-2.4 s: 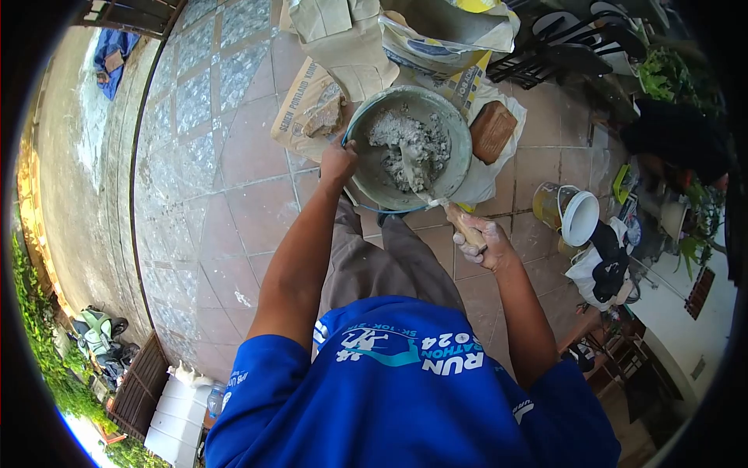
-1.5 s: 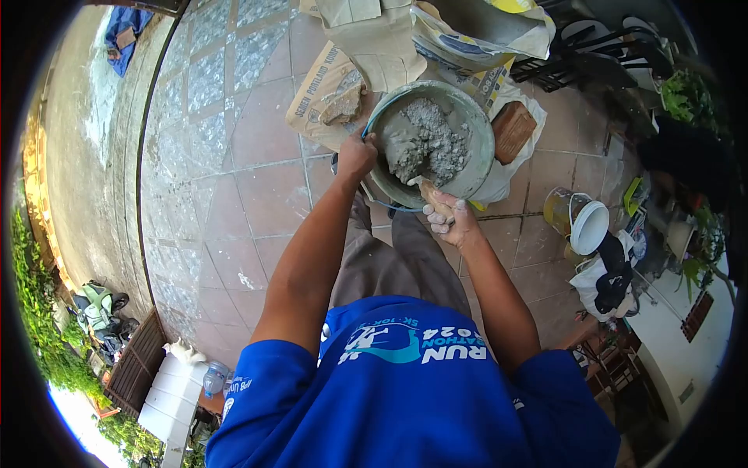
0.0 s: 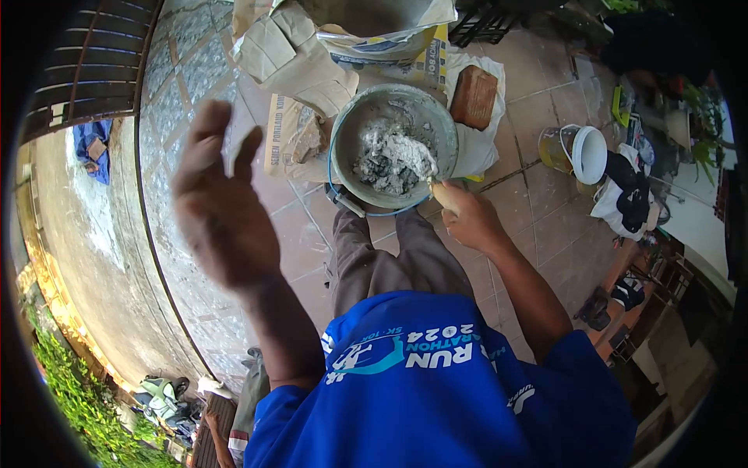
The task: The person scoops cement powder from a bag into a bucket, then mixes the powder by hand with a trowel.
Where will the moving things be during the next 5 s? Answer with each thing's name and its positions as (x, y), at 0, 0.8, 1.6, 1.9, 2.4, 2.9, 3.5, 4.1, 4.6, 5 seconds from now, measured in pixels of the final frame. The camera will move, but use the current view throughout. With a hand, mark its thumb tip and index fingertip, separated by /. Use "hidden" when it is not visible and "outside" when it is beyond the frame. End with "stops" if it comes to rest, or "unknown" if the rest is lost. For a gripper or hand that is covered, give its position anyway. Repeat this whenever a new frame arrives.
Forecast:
wooden-handled trowel: (428, 174) (424, 161) (409, 124) (404, 143) (395, 141) (425, 121) (439, 146) (425, 168) (404, 137) (419, 142)
left hand: (176, 214)/(190, 142) (290, 130)/(298, 126) (342, 166)/(341, 170) (341, 167)/(343, 171) (342, 169)/(339, 169) (343, 170)/(342, 171) (341, 157)/(339, 158) (337, 149)/(334, 150) (351, 117)/(343, 112) (355, 115)/(349, 106)
right hand: (452, 209)/(447, 180) (463, 187)/(451, 168) (442, 140)/(432, 131) (441, 175)/(429, 158) (404, 156)/(402, 146) (441, 157)/(439, 142) (459, 185)/(461, 175) (438, 211)/(437, 198) (397, 126)/(403, 132) (432, 128)/(434, 140)

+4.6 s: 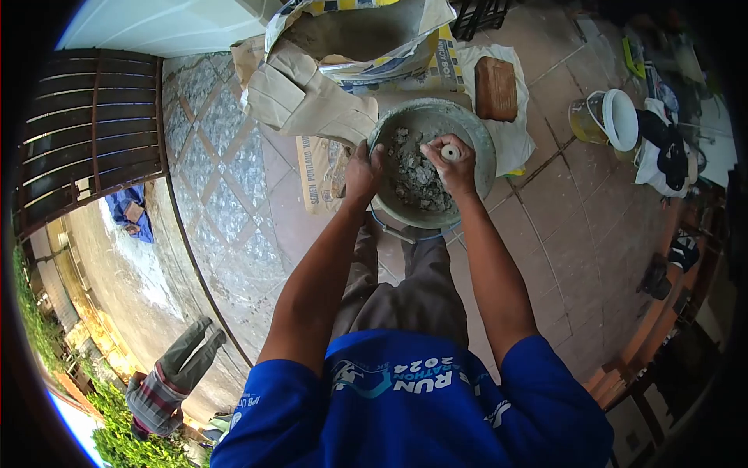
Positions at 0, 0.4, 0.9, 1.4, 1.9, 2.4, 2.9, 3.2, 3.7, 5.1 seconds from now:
wooden-handled trowel: (437, 154) (454, 160) (452, 138) (456, 122) (449, 124) (461, 130) (464, 137) (436, 152) (449, 147) (446, 156)
right hand: (428, 145)/(435, 149) (464, 141)/(468, 154) (451, 121)/(456, 134) (456, 104)/(458, 119) (455, 102)/(458, 114) (471, 109)/(474, 123) (477, 116)/(480, 130) (441, 136)/(448, 147) (458, 129)/(464, 140) (451, 139)/(452, 147)

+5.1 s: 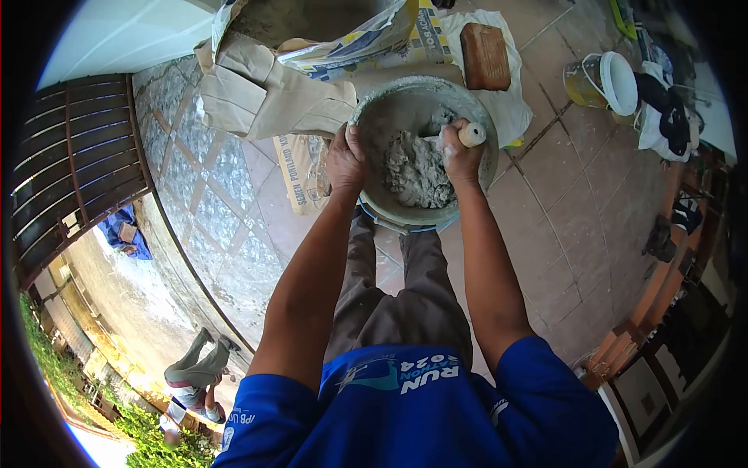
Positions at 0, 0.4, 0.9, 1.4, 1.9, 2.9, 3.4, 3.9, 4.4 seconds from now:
wooden-handled trowel: (442, 142) (458, 117) (452, 169) (423, 141) (415, 147) (408, 149) (443, 148) (419, 116) (441, 145)
right hand: (445, 122)/(448, 131) (462, 98)/(467, 109) (455, 151)/(462, 162) (427, 127)/(433, 137) (420, 134)/(423, 142) (401, 141)/(409, 148) (446, 126)/(453, 138) (413, 81)/(420, 90) (444, 126)/(454, 137)

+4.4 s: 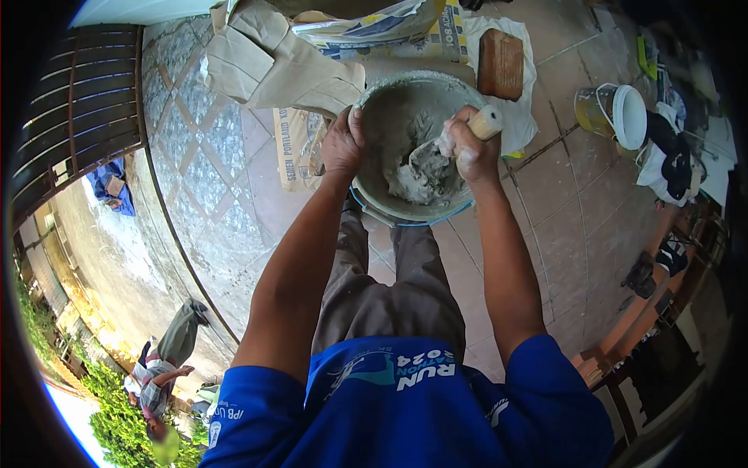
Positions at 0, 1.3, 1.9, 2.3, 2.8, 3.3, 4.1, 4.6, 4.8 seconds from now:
wooden-handled trowel: (445, 144) (463, 141) (481, 144) (487, 130) (459, 108) (433, 102) (454, 120) (451, 132) (463, 98)
right hand: (452, 126)/(460, 139) (468, 129)/(473, 138) (510, 121)/(512, 135) (521, 103)/(524, 113) (473, 83)/(479, 99) (441, 76)/(447, 92) (457, 97)/(468, 109) (455, 116)/(464, 128) (473, 80)/(476, 92)

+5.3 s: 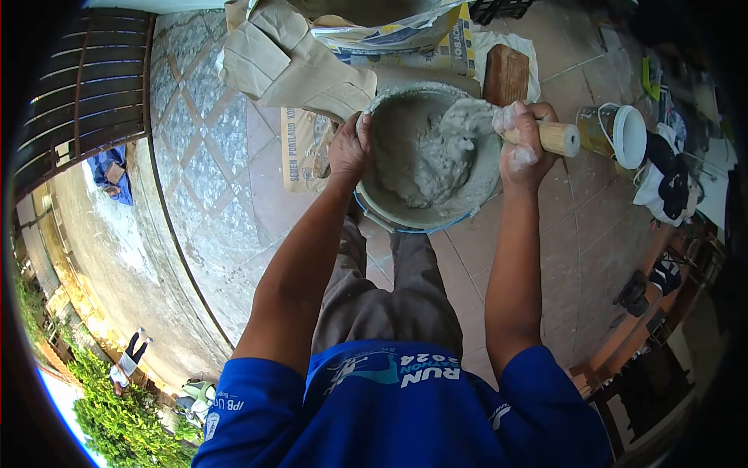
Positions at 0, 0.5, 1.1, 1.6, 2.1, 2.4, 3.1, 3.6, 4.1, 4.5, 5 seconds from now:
wooden-handled trowel: (497, 124) (473, 146) (427, 155) (441, 148) (436, 136) (424, 160) (459, 175) (443, 181) (437, 154) (405, 156) (408, 141)
right hand: (518, 108)/(520, 115) (485, 132)/(490, 142) (424, 159)/(434, 161) (433, 147)/(439, 154) (430, 129)/(439, 134) (413, 154)/(429, 159) (463, 164)/(467, 177) (449, 171)/(453, 179) (432, 147)/(443, 154) (399, 159)/(412, 162) (402, 140)/(413, 144)

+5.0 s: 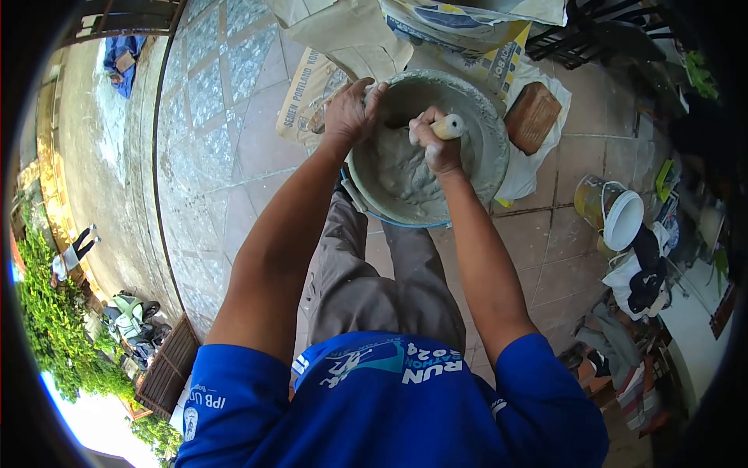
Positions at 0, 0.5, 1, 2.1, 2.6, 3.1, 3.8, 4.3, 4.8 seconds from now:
wooden-handled trowel: (417, 126) (427, 114) (437, 104) (456, 109) (446, 117) (447, 118) (437, 153) (443, 151) (437, 147)
right hand: (411, 123)/(421, 132) (432, 104)/(438, 113) (444, 88)/(449, 98) (461, 95)/(467, 107) (459, 101)/(461, 112) (460, 106)/(464, 114) (436, 146)/(446, 157) (447, 144)/(454, 152) (438, 139)/(449, 150)

